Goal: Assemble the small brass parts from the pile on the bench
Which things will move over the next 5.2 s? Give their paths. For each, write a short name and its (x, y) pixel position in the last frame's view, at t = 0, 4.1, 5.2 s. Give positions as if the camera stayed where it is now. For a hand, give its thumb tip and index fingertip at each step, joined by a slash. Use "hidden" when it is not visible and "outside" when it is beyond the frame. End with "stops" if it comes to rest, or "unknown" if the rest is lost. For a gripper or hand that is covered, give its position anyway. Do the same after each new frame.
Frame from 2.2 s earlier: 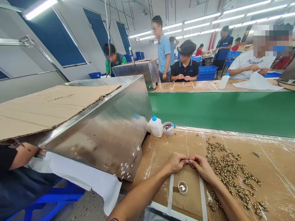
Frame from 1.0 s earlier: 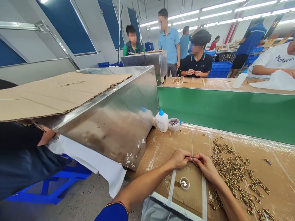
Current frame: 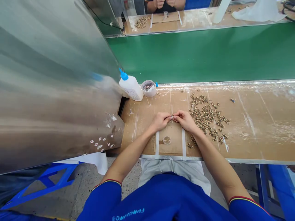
small brass and dark metal assembly: (172, 117) (240, 100) (240, 100)
small dark metal part: hidden (140, 148) (172, 123)
left hand: (172, 117)/(168, 122) (141, 150)/(141, 149) (172, 124)/(172, 123)
right hand: (170, 117)/(173, 117) (243, 119)/(240, 120) (166, 140)/(165, 141)

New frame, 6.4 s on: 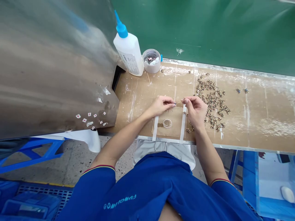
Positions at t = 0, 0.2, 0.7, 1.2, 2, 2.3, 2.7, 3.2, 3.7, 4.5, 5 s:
small dark metal part: (175, 104) (175, 104) (174, 104) (173, 104) (173, 103) (172, 101) stops
small brass part: hidden hidden hidden hidden hidden (185, 99) (181, 92) (176, 95) (172, 97) (172, 98) (171, 100)
left hand: (175, 106)/(175, 107) (176, 106)/(175, 107) (175, 106)/(175, 107) (175, 107)/(173, 106) (174, 105)/(170, 103) (175, 104)/(170, 103) (171, 100)/(170, 101) (170, 101)/(170, 103) (171, 100)/(169, 103) stops
right hand: (185, 99)/(183, 100) (184, 99)/(182, 100) (182, 99)/(180, 101) (186, 102)/(183, 104) (182, 113)/(178, 114) (185, 99)/(183, 101) (179, 91)/(179, 92) (175, 94)/(175, 94) (171, 97)/(172, 98) (169, 98)/(171, 101) (169, 99)/(172, 103)

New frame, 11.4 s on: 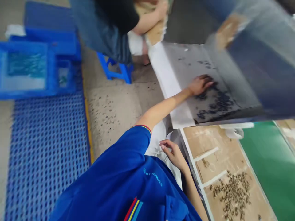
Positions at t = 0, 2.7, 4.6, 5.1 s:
handful of dark metal parts: (204, 91) (193, 85) hidden hidden
left hand: (209, 85)/(209, 83) (147, 86)/(148, 86) unknown
right hand: (161, 145)/(159, 145) (155, 134)/(154, 138) unknown

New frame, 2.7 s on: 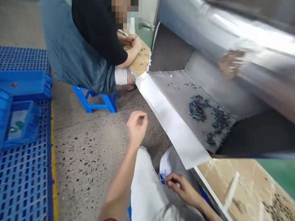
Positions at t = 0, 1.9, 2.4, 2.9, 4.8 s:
handful of dark metal parts: (197, 109) hidden hidden (192, 117) outside

